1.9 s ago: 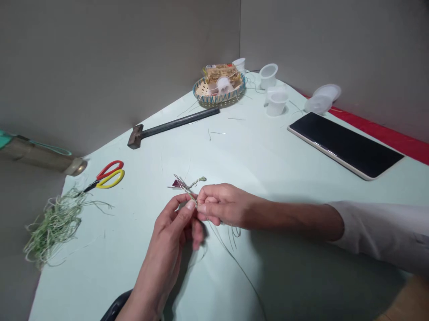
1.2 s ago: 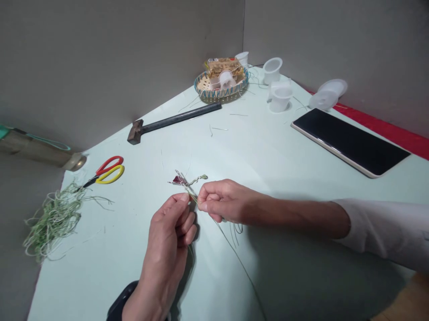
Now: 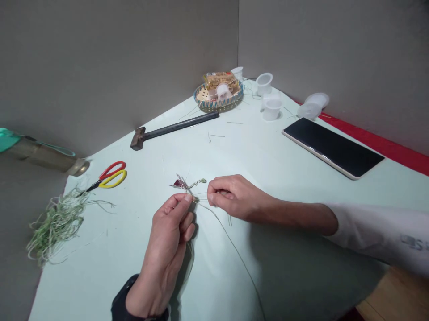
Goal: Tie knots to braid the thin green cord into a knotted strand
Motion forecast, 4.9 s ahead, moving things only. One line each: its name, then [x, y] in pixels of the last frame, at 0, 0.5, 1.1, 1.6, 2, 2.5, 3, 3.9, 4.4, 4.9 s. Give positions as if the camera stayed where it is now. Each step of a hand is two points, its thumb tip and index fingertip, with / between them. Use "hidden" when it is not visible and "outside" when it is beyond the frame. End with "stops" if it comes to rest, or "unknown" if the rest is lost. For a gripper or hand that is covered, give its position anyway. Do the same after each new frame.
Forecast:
left hand: [191, 193]/[191, 201] [190, 193]/[192, 199] [189, 194]/[193, 198] [189, 194]/[192, 198] [188, 195]/[192, 198] [187, 195]/[191, 201] [187, 195]/[191, 199] [198, 228]/[203, 217] [203, 245]/[208, 234] [171, 273]/[162, 246]
right hand: [214, 197]/[215, 207] [211, 200]/[209, 205] [216, 231]/[199, 237] [217, 213]/[221, 212] [191, 214]/[191, 200] [195, 202]/[200, 208] [194, 197]/[200, 203] [199, 209]/[194, 213] [192, 209]/[194, 212] [193, 212]/[194, 212]

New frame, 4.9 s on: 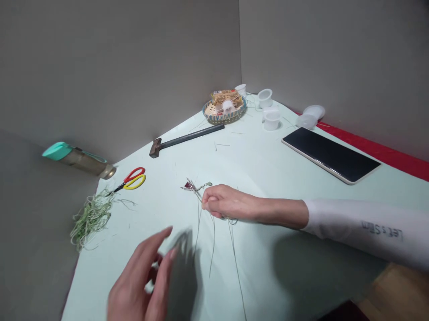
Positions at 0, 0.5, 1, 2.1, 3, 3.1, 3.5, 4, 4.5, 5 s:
left hand: [182, 254]/[175, 234] [198, 198]/[202, 203] [198, 195]/[201, 202] [198, 195]/[201, 194] stops
right hand: [200, 209]/[201, 210] [204, 204]/[207, 209] [213, 206]/[211, 212] [214, 198]/[207, 195] [208, 214]/[207, 222] [213, 221]/[205, 229] [226, 249]/[234, 250] [235, 171]/[230, 173] [202, 198]/[208, 205] [204, 196]/[205, 201]

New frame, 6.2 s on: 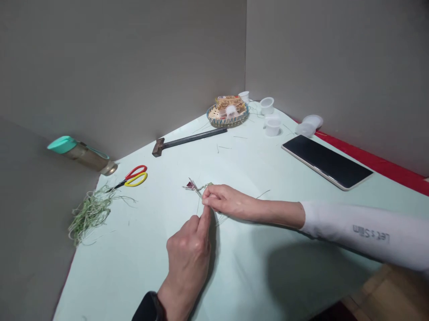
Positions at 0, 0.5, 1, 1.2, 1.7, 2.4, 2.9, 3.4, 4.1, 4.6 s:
right hand: [200, 206]/[199, 202] [201, 206]/[200, 201] [202, 206]/[200, 202] [201, 205]/[201, 203] [206, 200]/[209, 205] [211, 204]/[216, 210] [212, 200]/[218, 209] [213, 197]/[214, 204] [224, 229]/[213, 230] [235, 203]/[224, 201]

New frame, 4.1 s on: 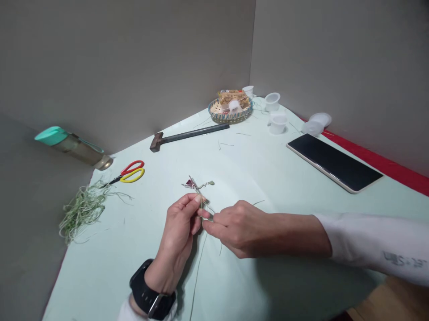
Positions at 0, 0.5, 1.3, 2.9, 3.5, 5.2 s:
right hand: [226, 231]/[213, 232] [238, 203]/[226, 201] [248, 200]/[250, 207] [200, 193]/[199, 198] [205, 192]/[207, 200] [199, 208]/[196, 202]

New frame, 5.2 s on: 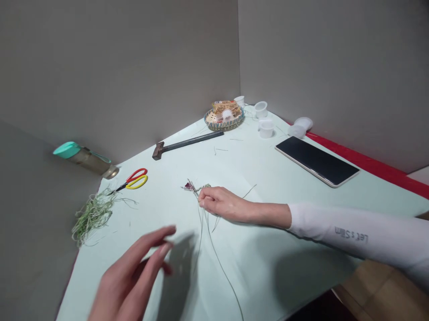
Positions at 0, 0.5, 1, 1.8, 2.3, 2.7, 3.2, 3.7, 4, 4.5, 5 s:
left hand: [179, 236]/[177, 219] [199, 199]/[202, 200] [200, 193]/[204, 193] unknown
right hand: [197, 207]/[194, 202] [197, 204]/[196, 204] [199, 203]/[201, 206] [207, 196]/[210, 198] [206, 196]/[206, 196] [216, 206]/[208, 212] [226, 229]/[224, 236] [243, 182]/[231, 181] [215, 190]/[208, 192] [202, 200]/[203, 205] [198, 194]/[194, 195]

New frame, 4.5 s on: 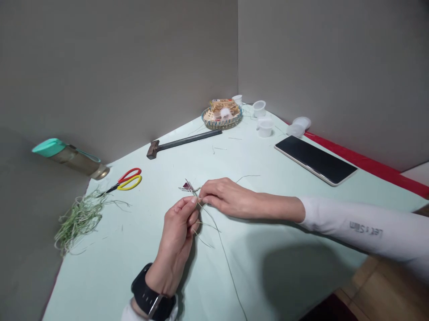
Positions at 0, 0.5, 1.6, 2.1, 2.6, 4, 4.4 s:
left hand: [198, 195]/[201, 193] [197, 195]/[200, 193] [212, 226]/[208, 217] [218, 275]/[224, 254] [200, 207]/[201, 205] [200, 196]/[201, 195] unknown
right hand: [202, 201]/[203, 207] [197, 195]/[193, 196] [198, 205]/[194, 205] unknown

